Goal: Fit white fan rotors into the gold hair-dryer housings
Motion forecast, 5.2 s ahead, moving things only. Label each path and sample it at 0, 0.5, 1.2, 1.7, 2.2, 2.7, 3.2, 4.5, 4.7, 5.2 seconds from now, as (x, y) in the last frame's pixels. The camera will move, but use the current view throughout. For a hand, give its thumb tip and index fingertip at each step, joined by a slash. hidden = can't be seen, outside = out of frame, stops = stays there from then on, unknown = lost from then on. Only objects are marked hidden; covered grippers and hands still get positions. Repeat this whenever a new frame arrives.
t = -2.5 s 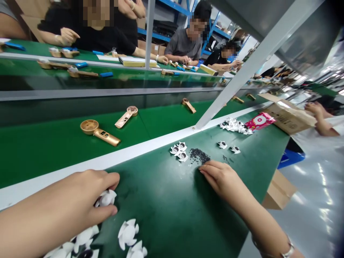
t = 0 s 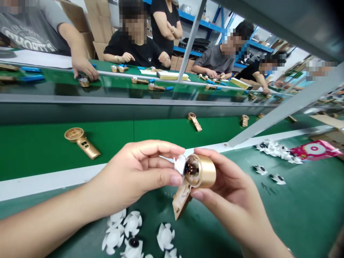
gold hair-dryer housing: (193, 181) (190, 177) (146, 141) (145, 135) stops
gold hair-dryer housing: (195, 121) (195, 121) (195, 121) (195, 121) (195, 121) (195, 121) (195, 121) (195, 121) (195, 121) (99, 131)
white fan rotor: (180, 165) (177, 171) hidden hidden hidden (81, 142) stops
white fan rotor: (117, 216) (117, 216) (117, 216) (117, 216) (156, 193) (174, 183) (161, 158) (169, 173) (169, 172) (154, 168)
left hand: (184, 177)/(186, 154) (183, 187)/(183, 165) (119, 208)/(123, 184) (107, 212)/(124, 192) (151, 197)/(160, 194) (180, 200)/(174, 181) (167, 162)/(161, 158) (175, 190)/(172, 168) (175, 185)/(171, 167) (163, 178)/(160, 166)
right hand: (191, 190)/(198, 152) (186, 189)/(188, 156) (152, 130)/(161, 139) (236, 179)/(234, 183) (237, 195)/(232, 194) (226, 178)/(224, 182) (187, 178)/(179, 168) (180, 172)/(176, 177) (183, 178)/(174, 176) (100, 114)/(112, 133)

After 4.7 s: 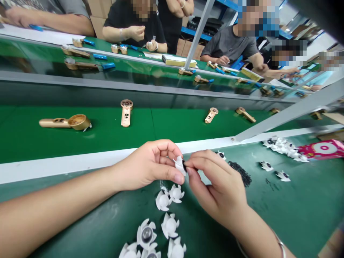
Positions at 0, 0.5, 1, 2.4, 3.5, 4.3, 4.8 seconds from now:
gold hair-dryer housing: (126, 113) (103, 117) (196, 116) (179, 144) (151, 125) stops
white fan rotor: (180, 166) (162, 159) (175, 146) (171, 147) hidden hidden hidden
white fan rotor: (163, 200) (163, 200) (163, 200) (163, 200) (162, 184) (195, 195) (185, 154)
left hand: (185, 180)/(180, 160) (168, 170)/(166, 157) (183, 154)/(176, 145) (167, 119)/(179, 139) (178, 193)/(170, 186) (211, 228)/(197, 194) (196, 169)/(184, 152)
right hand: (193, 172)/(185, 169) (100, 97)/(113, 120) (189, 129)/(190, 137) (186, 159)/(183, 147) (243, 189)/(235, 189) (211, 194)/(206, 199) (192, 149)/(179, 138)

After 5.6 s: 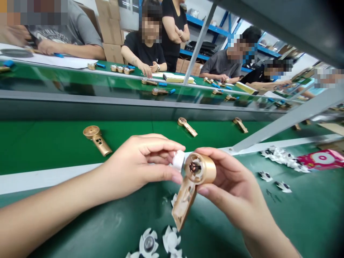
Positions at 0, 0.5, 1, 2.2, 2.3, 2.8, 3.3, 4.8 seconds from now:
gold hair-dryer housing: (192, 183) (190, 180) (183, 164) (129, 139) stops
gold hair-dryer housing: (187, 127) (187, 127) (187, 127) (187, 127) (187, 127) (187, 127) (187, 127) (196, 168)
white fan rotor: (179, 161) (179, 164) (177, 157) hidden hidden hidden hidden (98, 137)
white fan rotor: (175, 201) (175, 201) (175, 201) (175, 201) (179, 201) (190, 188) (186, 184) (180, 166)
left hand: (184, 179)/(190, 154) (185, 181)/(192, 152) (179, 181)/(188, 146) (182, 209)/(186, 193) (181, 208)/(184, 196) (197, 203)/(192, 183) (194, 198)/(186, 178) (188, 176)/(188, 159)
right hand: (197, 190)/(203, 155) (189, 185)/(193, 154) (184, 175)/(188, 153) (244, 192)/(238, 192) (242, 190)/(239, 193) (211, 191)/(210, 197) (198, 191)/(190, 188) (199, 181)/(191, 172)

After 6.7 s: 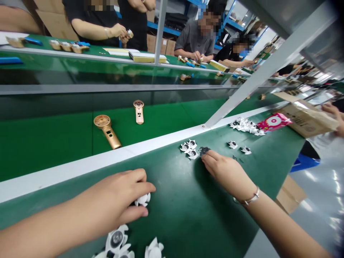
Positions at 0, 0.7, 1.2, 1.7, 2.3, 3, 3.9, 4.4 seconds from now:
gold hair-dryer housing: (139, 111) (139, 111) (139, 111) (148, 123) (161, 140) (156, 143) (153, 145) (158, 142)
white fan rotor: hidden (138, 180) (98, 135) (78, 108) (124, 145) (122, 147) (124, 149) (123, 150)
right hand: (206, 160)/(204, 164) (157, 178)/(151, 183) (136, 143)/(127, 138) unknown

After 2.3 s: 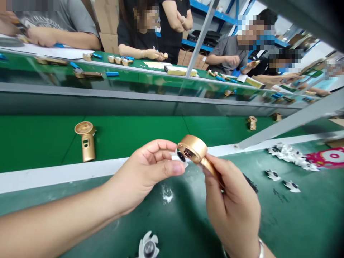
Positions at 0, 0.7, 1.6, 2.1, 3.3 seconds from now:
gold hair-dryer housing: (198, 155) (194, 157) (193, 159) (200, 156) (178, 166)
white fan rotor: (180, 158) (177, 159) (177, 161) (178, 162) (166, 168)
left hand: (188, 164)/(179, 151) (188, 168)/(178, 159) (186, 166)/(177, 160) (187, 169)/(178, 160) (190, 174)/(179, 168)
right hand: (209, 173)/(202, 156) (209, 176)/(200, 157) (208, 174)/(195, 159) (208, 172)/(199, 156) (188, 186)/(176, 177)

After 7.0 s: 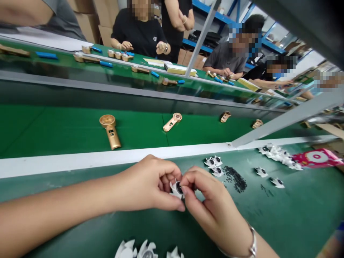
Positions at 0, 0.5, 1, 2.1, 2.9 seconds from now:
gold hair-dryer housing: (173, 122) (173, 122) hidden (195, 180) (178, 144)
white fan rotor: (178, 189) (176, 179) (151, 117) (177, 165) hidden
left hand: (185, 212)/(179, 192) (188, 204)/(181, 180) (160, 122)/(161, 116) (187, 191)/(184, 162) (172, 191)/(174, 151)
right hand: (185, 191)/(183, 198) (195, 193)/(181, 189) (163, 123)/(157, 116) (187, 185)/(193, 155) (171, 136)/(176, 129)

